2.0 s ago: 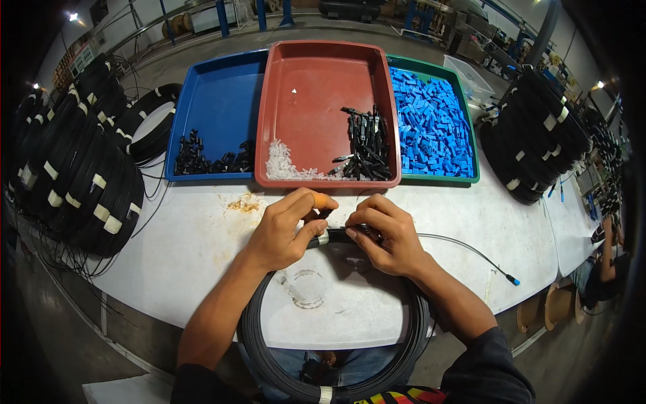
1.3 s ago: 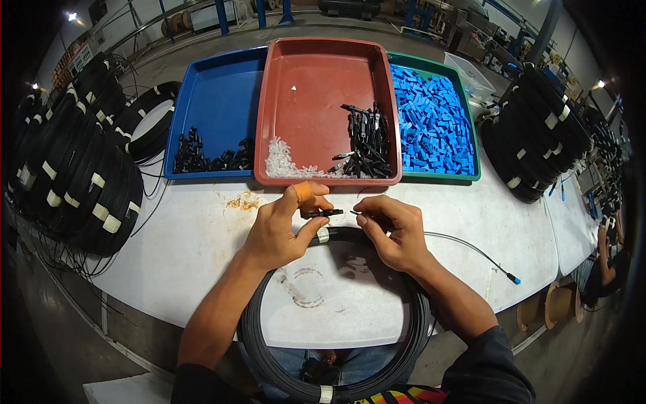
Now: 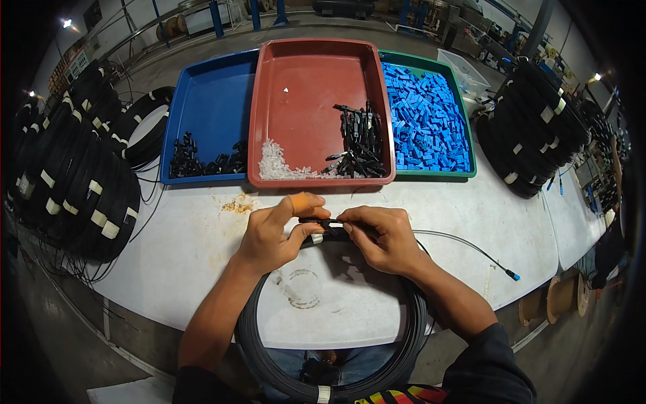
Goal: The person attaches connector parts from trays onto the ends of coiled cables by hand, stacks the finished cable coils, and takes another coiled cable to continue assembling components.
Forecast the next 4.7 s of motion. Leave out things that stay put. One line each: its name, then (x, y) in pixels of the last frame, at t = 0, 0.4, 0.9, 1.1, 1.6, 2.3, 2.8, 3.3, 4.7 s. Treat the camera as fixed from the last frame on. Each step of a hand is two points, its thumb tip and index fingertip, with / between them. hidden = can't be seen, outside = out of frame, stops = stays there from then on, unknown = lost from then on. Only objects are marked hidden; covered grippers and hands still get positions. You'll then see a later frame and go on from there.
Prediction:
black connector body: (323, 223) (316, 226) (324, 224) (327, 225) (328, 227) (330, 233) stops
left hand: (319, 226)/(317, 201) (324, 231)/(316, 207) (322, 232)/(311, 228) (323, 234)/(313, 229) (324, 234)/(313, 230) (326, 242)/(321, 233) (328, 243)/(327, 221) (327, 240)/(325, 214) (324, 243)/(325, 234)
right hand: (347, 229)/(342, 220) (347, 233)/(339, 221) (348, 230)/(348, 218) (345, 235)/(347, 226) (347, 237)/(345, 229) (350, 238)/(344, 227) (353, 235)/(348, 225) (349, 237)/(346, 228) (343, 242)/(338, 220)

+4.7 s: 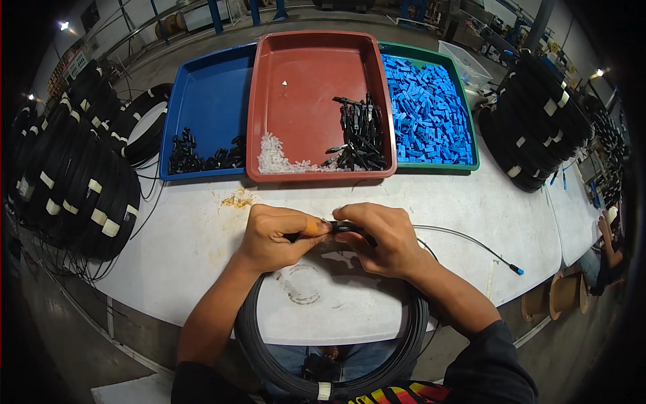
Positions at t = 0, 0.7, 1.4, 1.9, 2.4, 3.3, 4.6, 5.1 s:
coiled black cable with tape bands: (332, 312) (333, 313) (332, 308) (327, 296) (327, 296) (334, 309) (329, 311) (329, 311)
small clear plastic cap: hidden hidden hidden hidden hidden (309, 168) (326, 214) (326, 217)
left hand: (324, 237)/(325, 228) (320, 233)/(320, 201) (280, 176)/(282, 156) (298, 164)/(299, 159) (297, 169)/(304, 166) (303, 174)/(303, 161) (323, 225)/(321, 214) (325, 227)/(322, 216)
right hand: (343, 237)/(338, 214) (347, 247)/(327, 226) (353, 248)/(325, 229) (367, 244)/(336, 226) (367, 246)/(335, 227) (356, 233)/(331, 219) (364, 224)/(341, 210) (361, 224)/(341, 213)

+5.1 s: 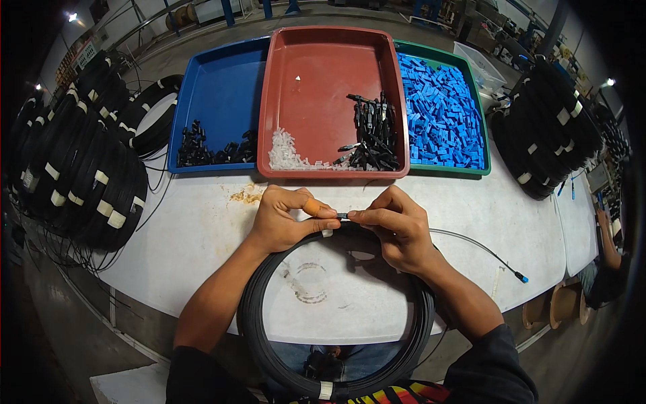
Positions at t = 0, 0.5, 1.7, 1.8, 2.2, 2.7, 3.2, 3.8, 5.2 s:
coiled black cable with tape bands: (335, 311) (335, 311) (337, 312) (337, 312) (336, 312) (337, 313) (342, 312) (349, 294) (339, 308)
black connector body: (344, 216) (344, 216) (337, 234) (337, 234) (338, 229) (339, 233) (320, 229) hidden (340, 227)
left hand: (335, 227)/(333, 215) (335, 224)/(333, 214) (334, 238)/(334, 226) (331, 234)/(335, 227) (331, 234)/(333, 225) (332, 244)/(335, 229) (284, 233)/(311, 206) (415, 161)/(427, 153) (320, 186)/(310, 175)
right hand: (372, 225)/(352, 213) (372, 225)/(352, 214) (369, 238)/(345, 229) (367, 238)/(347, 228) (362, 232)/(350, 221) (365, 231)/(355, 226) (346, 256)/(324, 233) (330, 261)/(314, 240) (362, 230)/(343, 220)

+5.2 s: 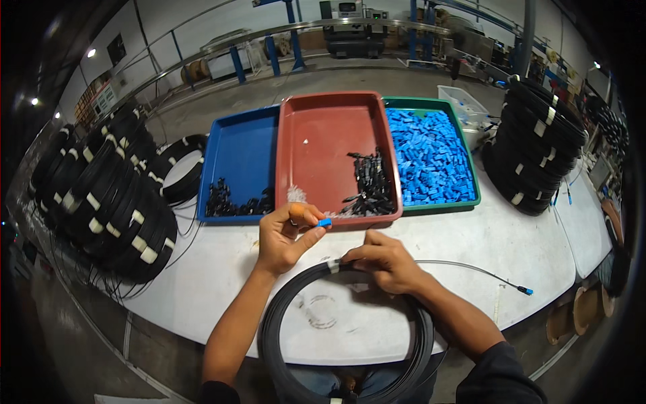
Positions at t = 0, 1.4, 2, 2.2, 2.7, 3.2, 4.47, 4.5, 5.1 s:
blue connector housing: (325, 222) (332, 262) (330, 261) (331, 268) (334, 276) (333, 274) hidden hidden hidden
left hand: (324, 231)/(316, 222) (329, 270)/(328, 251) (330, 268)/(326, 251) (331, 273)/(329, 252) (335, 280)/(338, 256) (333, 277)/(333, 255) (340, 279)/(333, 276) stops
right hand: (363, 267)/(346, 259) (361, 266)/(356, 247) (359, 266)/(362, 258) (362, 269)/(362, 262) (373, 273)/(363, 268) (365, 271)/(361, 264) (364, 273)/(355, 263) stops

